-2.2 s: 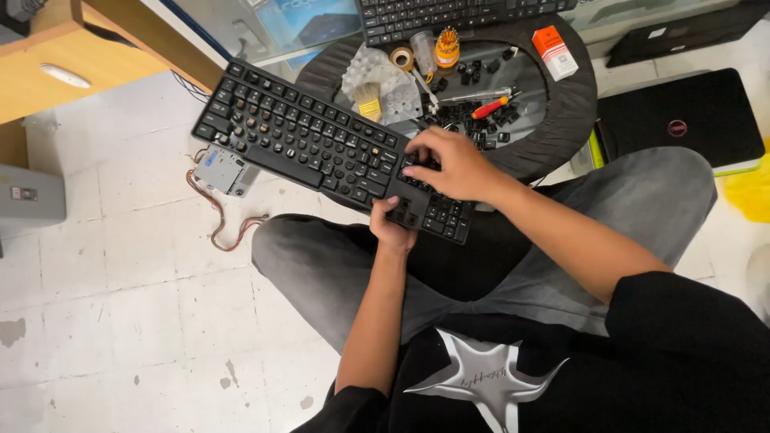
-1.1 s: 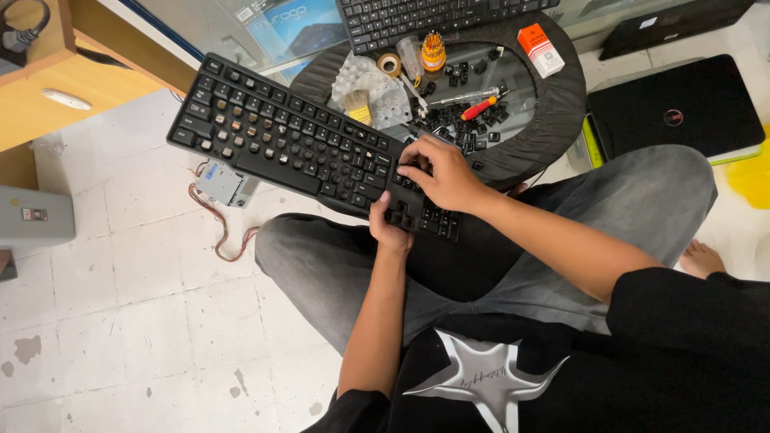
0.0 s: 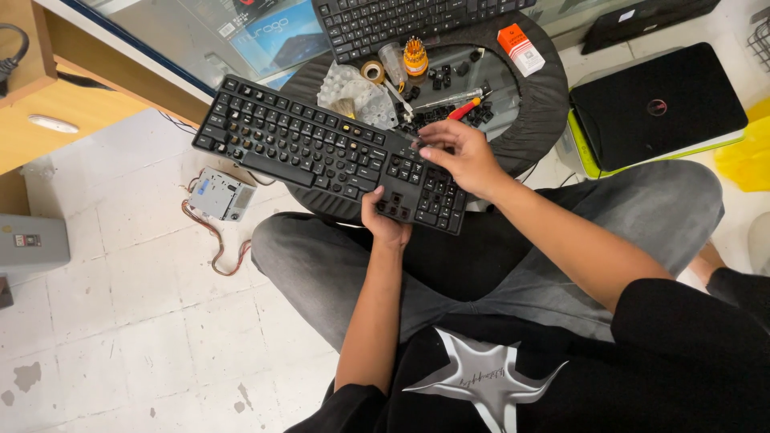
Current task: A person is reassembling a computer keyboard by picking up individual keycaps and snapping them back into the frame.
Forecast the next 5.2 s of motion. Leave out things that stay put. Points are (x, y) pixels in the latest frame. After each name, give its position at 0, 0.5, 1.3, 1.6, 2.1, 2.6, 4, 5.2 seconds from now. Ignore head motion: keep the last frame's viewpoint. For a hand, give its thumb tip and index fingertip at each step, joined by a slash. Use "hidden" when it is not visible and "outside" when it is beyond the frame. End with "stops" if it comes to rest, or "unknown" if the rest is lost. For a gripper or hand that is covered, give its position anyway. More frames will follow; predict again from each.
black keyboard with missing keys: (334, 153) (345, 166) (345, 162) (341, 161) (338, 165) (330, 172) (329, 166) (347, 149)
black keycap: (420, 144) (444, 126) (454, 120) (475, 101) (436, 134) (395, 177) (398, 174) (428, 158)
left hand: (371, 185)/(388, 175) (391, 196)/(383, 179) (399, 201)/(389, 176) (391, 201)/(387, 182) (392, 206)/(387, 186) (400, 212)/(394, 204) (406, 208)/(394, 193) (426, 197)/(416, 181)
right hand: (419, 155)/(420, 130) (441, 134)/(444, 117) (450, 130)/(453, 111) (471, 114)/(472, 91) (440, 147)/(435, 130) (398, 181)/(393, 176) (401, 176)/(396, 168) (432, 162)/(428, 152)

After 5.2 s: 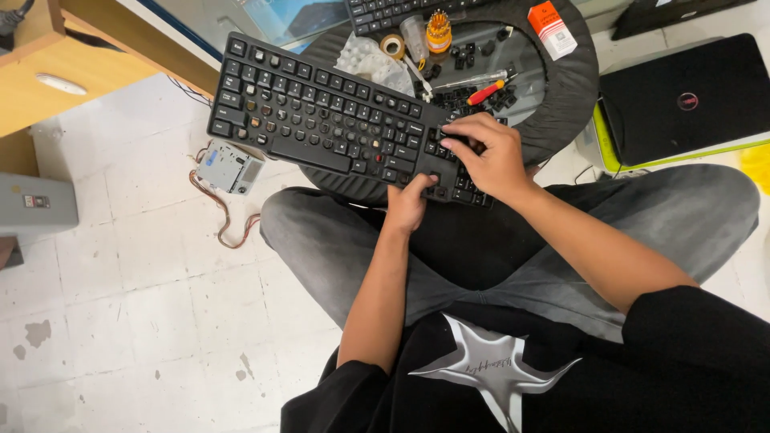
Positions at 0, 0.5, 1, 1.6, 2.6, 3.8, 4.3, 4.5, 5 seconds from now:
black keyboard with missing keys: (359, 124) (353, 123) (352, 123) (371, 110) (347, 136) (339, 151) (326, 152) (325, 155) (326, 146)
black keycap: hidden hidden hidden hidden (459, 116) (413, 157) (415, 164) (415, 164) (421, 164)
left hand: (437, 178)/(428, 161) (441, 180)/(434, 166) (441, 179)/(433, 164) (428, 195)/(420, 164) (401, 198)/(400, 190) (420, 197)/(411, 176) (427, 211)/(423, 207) (425, 210)/(422, 205) (427, 212)/(422, 200)
right hand: (446, 141)/(443, 129) (439, 139)/(434, 131) (436, 139)/(435, 135) (444, 163)/(444, 132) (473, 113)/(459, 97) (416, 166)/(414, 148) (412, 173)/(418, 136) (416, 171)/(422, 136) (420, 170)/(427, 141)

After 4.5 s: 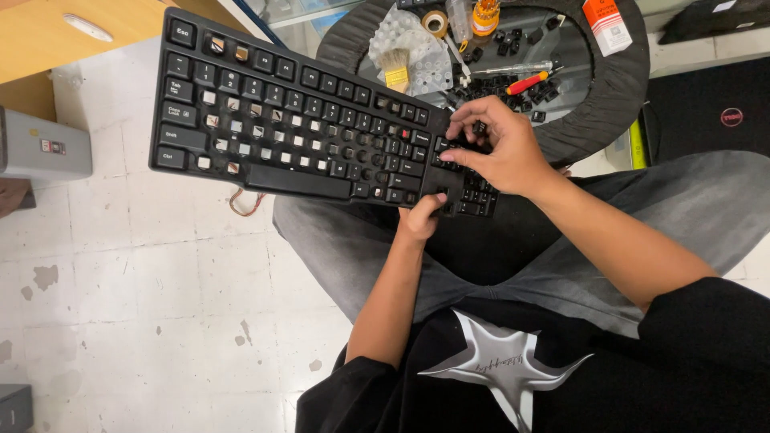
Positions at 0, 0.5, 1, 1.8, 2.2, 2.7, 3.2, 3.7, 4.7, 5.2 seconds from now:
black keyboard with missing keys: (351, 130) (354, 120) (370, 107) (371, 122) (372, 120) (372, 122) (360, 126) (363, 120) (354, 115) (350, 115)
black keycap: hidden hidden hidden (504, 105) (525, 89) (462, 113) (448, 128) (444, 134) (438, 136) (435, 140)
left hand: (446, 197)/(444, 191) (448, 198)/(445, 185) (451, 190)/(447, 188) (424, 177)/(425, 160) (421, 175)/(420, 153) (431, 177)/(428, 164) (424, 179)/(422, 176) (428, 179)/(424, 173) (431, 181)/(429, 167) (433, 181)/(435, 159)
right hand: (443, 155)/(454, 119) (448, 155)/(459, 125) (455, 151)/(460, 138) (503, 113)/(505, 103) (524, 92)/(520, 84) (460, 121)/(464, 107) (446, 137)/(450, 118) (445, 133)/(442, 126) (443, 137)/(436, 133) (437, 139)/(434, 138)

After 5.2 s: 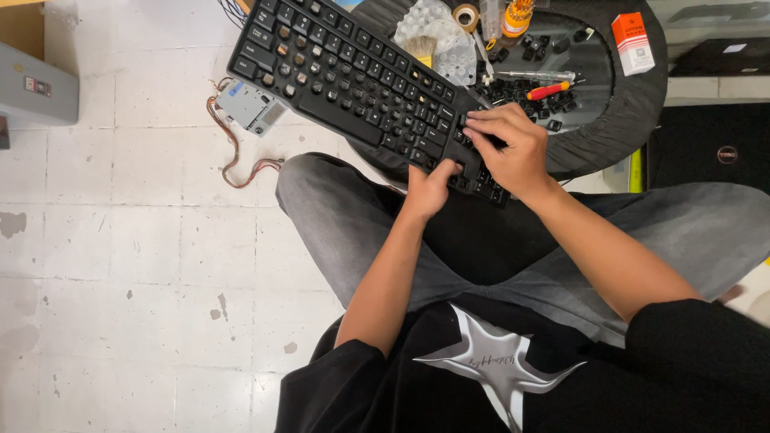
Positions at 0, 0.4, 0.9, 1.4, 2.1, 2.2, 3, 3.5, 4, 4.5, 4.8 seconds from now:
black keyboard with missing keys: (379, 90) (394, 88) (426, 81) (401, 80) (369, 93) (366, 95) (350, 102) (356, 102) (366, 104) (371, 100) (373, 106)
black keycap: hidden hidden hidden hidden (541, 127) (538, 129) (521, 102) (485, 105) (487, 107) (496, 107) (490, 112)
left hand: (452, 170)/(457, 148) (454, 175)/(457, 146) (462, 180)/(465, 152) (442, 156)/(443, 139) (413, 146)/(410, 135) (418, 144)/(406, 127) (397, 152)/(384, 140) (408, 154)/(392, 132) (419, 164)/(406, 137) (408, 147)/(397, 130) (404, 142)/(395, 132)
right hand: (469, 125)/(467, 123) (476, 138)/(485, 118) (490, 151)/(491, 111) (601, 101)/(602, 88) (540, 135)/(542, 121) (537, 139)/(539, 125) (527, 110)/(521, 95) (483, 114)/(488, 96) (489, 112)/(485, 99) (498, 113)/(494, 101) (495, 116)/(490, 104)

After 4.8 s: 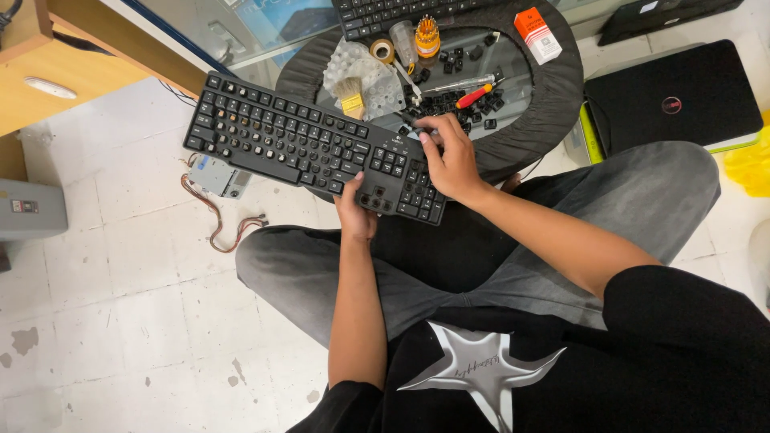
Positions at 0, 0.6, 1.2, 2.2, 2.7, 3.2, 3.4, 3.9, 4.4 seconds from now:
black keyboard with missing keys: (319, 148) (316, 153) (295, 181) (312, 156) (326, 127) (338, 122) (341, 121) (334, 126) (330, 128)
black keycap: (420, 130) (410, 130) (381, 147) (397, 142) (379, 174) (392, 173) (393, 175) (387, 178) (384, 182)
left hand: (357, 174)/(347, 165) (350, 175)/(343, 173) (319, 197)/(332, 191) (294, 197)/(322, 161) (340, 169)/(371, 154) (379, 165)/(375, 146) (383, 170)/(380, 147) (381, 174)/(375, 149) (380, 175)/(371, 149)
right hand: (425, 132)/(417, 123) (417, 133)/(407, 124) (383, 151)/(373, 143) (398, 151)/(397, 133) (379, 181)/(375, 167) (400, 182)/(396, 167) (401, 184)/(396, 169) (395, 178)/(388, 176) (391, 181)/(385, 180)

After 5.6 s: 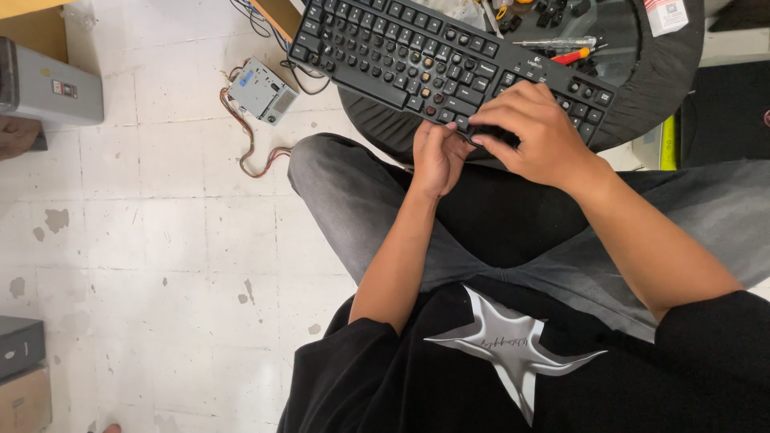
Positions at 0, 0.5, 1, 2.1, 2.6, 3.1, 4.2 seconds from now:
black keyboard with missing keys: (451, 70) (442, 69) (435, 74) (422, 85) (419, 77) (416, 96) (422, 73)
black keycap: (473, 130) (467, 134) (458, 132) (438, 137) (444, 136) (457, 119) (481, 123)
left hand: (454, 125)/(454, 110) (450, 129)/(451, 109) (437, 136)/(446, 101) (439, 142)/(428, 120) (444, 139)/(437, 119) (434, 124)/(439, 99) (463, 142)/(460, 111)
right hand: (476, 133)/(471, 122) (471, 136)/(471, 133) (461, 132)/(459, 127) (447, 149)/(440, 133) (454, 148)/(447, 130) (457, 127)/(457, 111) (489, 134)/(479, 118)

